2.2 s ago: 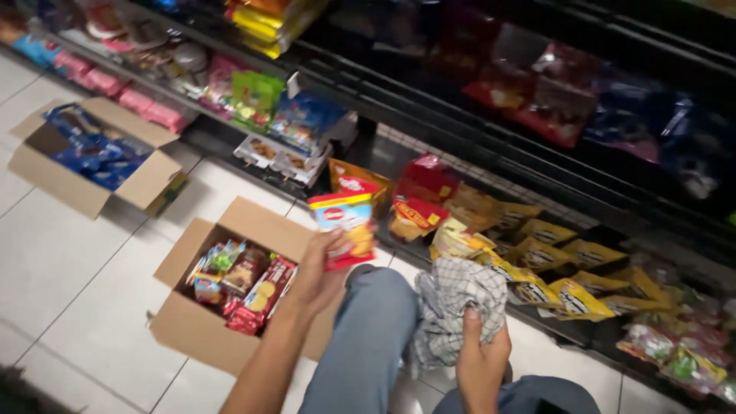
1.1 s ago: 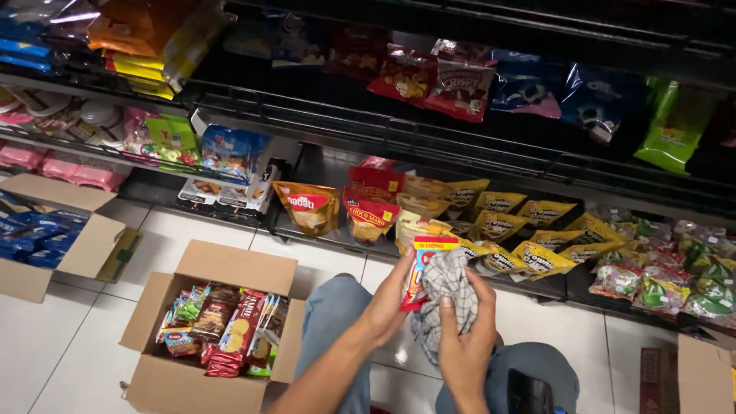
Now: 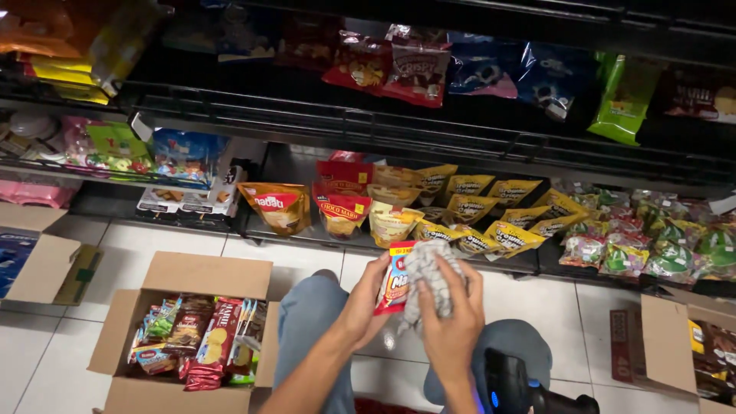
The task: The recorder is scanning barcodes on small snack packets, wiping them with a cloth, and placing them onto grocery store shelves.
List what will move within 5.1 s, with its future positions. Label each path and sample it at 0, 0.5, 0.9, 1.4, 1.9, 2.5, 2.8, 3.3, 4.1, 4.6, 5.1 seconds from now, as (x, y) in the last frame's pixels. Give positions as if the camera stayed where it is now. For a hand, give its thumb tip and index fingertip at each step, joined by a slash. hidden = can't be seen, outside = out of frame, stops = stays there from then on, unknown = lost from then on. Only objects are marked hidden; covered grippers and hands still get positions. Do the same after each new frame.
red and blue Malkist cracker packet: (398, 277) (402, 283) (400, 285) (395, 274) (386, 258) (403, 247) (398, 261) (387, 253) (393, 253) (403, 268) (407, 279)
grey checked cloth: (430, 276) (426, 286) (426, 287) (418, 286) (402, 292) (396, 277) (416, 290) (416, 305) (423, 289) (416, 291) (424, 294)
left hand: (385, 255)/(420, 253) (391, 258)/(418, 265) (387, 264)/(414, 268) (373, 247)/(413, 245) (351, 235)/(403, 239) (362, 247)/(409, 249) (409, 270)/(421, 252) (384, 249)/(395, 236) (372, 250)/(400, 240) (394, 256)/(414, 255) (398, 264)/(418, 257)
right hand: (418, 287)/(433, 260) (428, 282)/(445, 257) (425, 281)/(443, 257) (408, 293)/(419, 264) (386, 327)/(376, 293) (378, 308)/(387, 264) (416, 283)/(427, 246) (420, 284)/(432, 256) (402, 307)/(397, 268) (418, 299)/(420, 262) (432, 288)/(440, 257)

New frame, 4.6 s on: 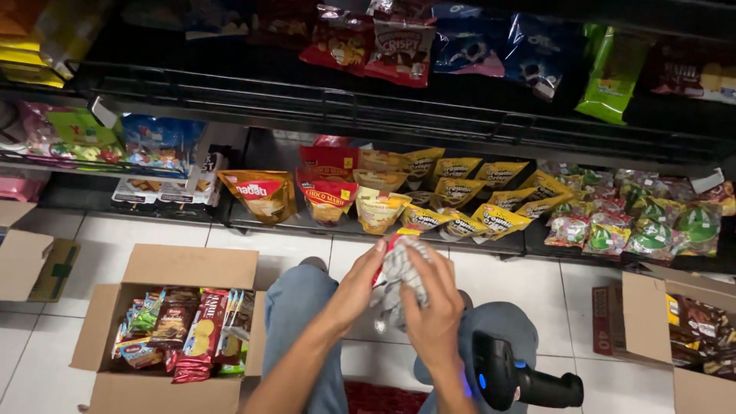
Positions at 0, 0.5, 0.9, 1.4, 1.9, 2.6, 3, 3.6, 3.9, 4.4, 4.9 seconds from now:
red and blue Malkist cracker packet: (389, 255) (393, 266) (394, 269) (395, 266) (373, 239) (267, 219) (346, 226) (390, 235) (387, 234) stops
grey checked cloth: (403, 279) (411, 283) (414, 281) (407, 281) (394, 280) (340, 297) (316, 312) stops
black handheld barcode scanner: (512, 375) (512, 375) (512, 375) (512, 375) (512, 375) (512, 375) (512, 375) (502, 372) (496, 354) (447, 350) (477, 349)
left hand: (379, 244)/(400, 241) (384, 252)/(404, 243) (386, 252)/(409, 248) (387, 251)/(417, 250) (362, 235)/(381, 226) (252, 225)/(283, 177) (333, 228)/(354, 195) (349, 216)/(400, 209) (332, 217)/(394, 210) (332, 219)/(395, 210) (349, 218)/(396, 207)
right hand: (405, 287)/(406, 250) (419, 276)/(427, 243) (418, 279)/(427, 244) (415, 284)/(425, 246) (386, 301)/(381, 269) (346, 295)/(363, 263) (293, 349)/(279, 307) (480, 412)/(509, 340) (479, 389)/(510, 350) (494, 383)/(437, 357) (521, 398)/(474, 360)

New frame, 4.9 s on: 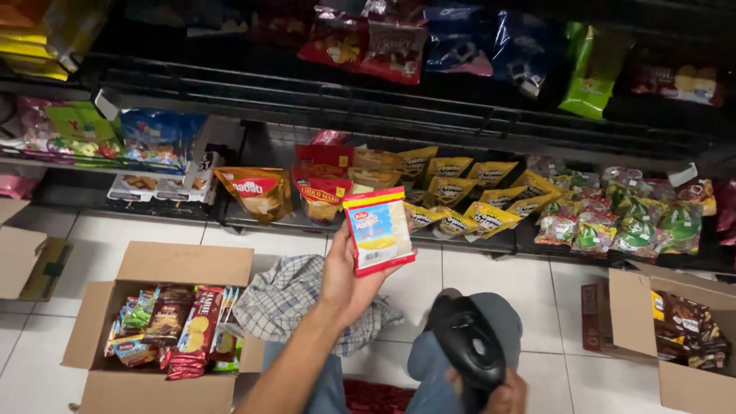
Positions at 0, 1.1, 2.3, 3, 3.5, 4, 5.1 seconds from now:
red and blue Malkist cracker packet: (378, 231) (461, 298) outside outside outside outside hidden
grey checked cloth: (305, 305) (305, 305) (305, 305) (305, 305) (305, 305) (305, 305) (330, 317)
black handheld barcode scanner: (469, 347) (497, 367) stops
left hand: (345, 216)/(390, 206) (437, 294)/(434, 264) unknown
right hand: (512, 394)/(466, 358) (464, 335)/(486, 293) outside outside (602, 223)/(665, 166) (312, 383)/(315, 318) (332, 356)/(320, 327)

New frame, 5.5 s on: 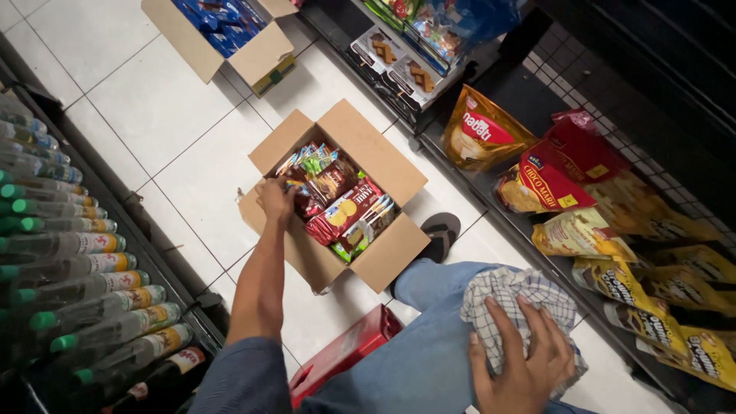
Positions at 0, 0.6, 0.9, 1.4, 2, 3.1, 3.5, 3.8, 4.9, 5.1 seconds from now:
red and blue Malkist cracker packet: (292, 187) (362, 198) (505, 217) (579, 307) (568, 334) (588, 333) (580, 300) (581, 297) (598, 311) (587, 312)
grey checked cloth: (517, 313) (557, 332) (565, 342) (586, 351) (610, 363) (603, 364) (596, 372) (585, 365) (568, 387) (554, 389)
left hand: (296, 188)/(287, 177) (340, 170)/(352, 171) (467, 171)/(525, 182) (551, 277)/(579, 298) (559, 295)/(594, 322) (571, 291)/(617, 320) (569, 264)/(600, 281) (564, 255)/(604, 275) (579, 268)/(624, 282) (568, 265)/(601, 276)
right hand: (476, 337)/(489, 305) (547, 348)/(590, 329) (582, 357)/(651, 355) (545, 359)/(591, 325) (576, 382)/(628, 345) (568, 372)/(595, 341) (569, 375)/(592, 351) (564, 377)/(587, 348) (601, 373)/(644, 362) (598, 380)/(649, 373)

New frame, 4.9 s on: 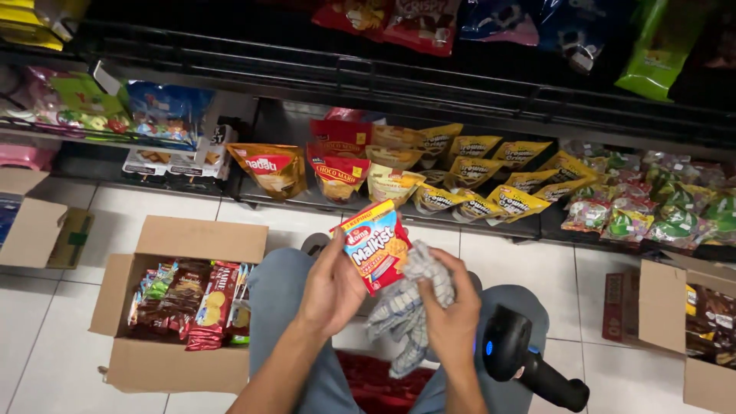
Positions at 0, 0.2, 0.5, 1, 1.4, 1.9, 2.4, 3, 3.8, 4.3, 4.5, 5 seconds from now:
red and blue Malkist cracker packet: (375, 245) (378, 248) (385, 247) (399, 274) (395, 273) (397, 268) (385, 256) (367, 247) (337, 237) (275, 236) (340, 241) (385, 245)
grey checked cloth: (411, 306) (405, 315) (405, 298) (415, 296) (411, 287) (403, 292) (387, 297) (401, 296) (363, 300) (375, 310) (301, 294) (301, 294)
black handheld barcode scanner: (522, 354) (522, 354) (522, 354) (522, 354) (522, 354) (522, 354) (522, 354) (522, 354) (522, 354) (522, 354) (522, 354) (496, 338)
left hand: (338, 228)/(378, 213) (339, 229)/(371, 218) (363, 236)/(376, 221) (384, 251)/(415, 247) (378, 249)/(410, 246) (379, 252)/(410, 253) (359, 232)/(404, 223) (357, 232)/(381, 224) (324, 225)/(342, 216) (223, 228)/(282, 181) (278, 222)/(352, 193) (345, 221)/(390, 199)
right hand: (422, 279)/(433, 251) (424, 284)/(442, 255) (397, 301)/(414, 271) (414, 285)/(436, 256) (409, 287)/(416, 250) (414, 297)/(413, 265) (387, 313)/(380, 284) (404, 306)/(395, 264) (378, 274)/(388, 240) (306, 332)/(305, 289) (370, 378)/(381, 318) (479, 370)/(512, 335)

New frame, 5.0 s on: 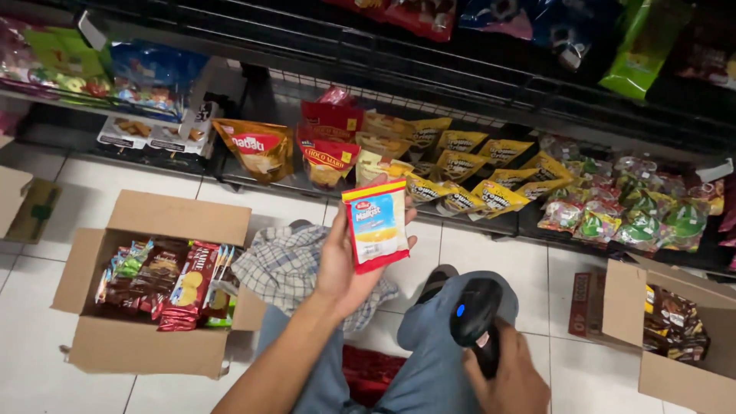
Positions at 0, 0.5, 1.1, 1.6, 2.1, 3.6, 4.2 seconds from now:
red and blue Malkist cracker packet: (377, 225) (371, 231) (391, 235) (609, 251) outside outside outside
black handheld barcode scanner: (478, 322) (427, 318) (489, 334) (546, 352) hidden hidden hidden
left hand: (339, 200)/(384, 182) (345, 210)/(380, 187) (364, 212)/(399, 202) (613, 253)/(618, 202) outside outside outside
right hand: (462, 352)/(494, 319) (416, 346)/(414, 333) (486, 361)/(506, 314) (592, 301)/(641, 257) outside outside outside

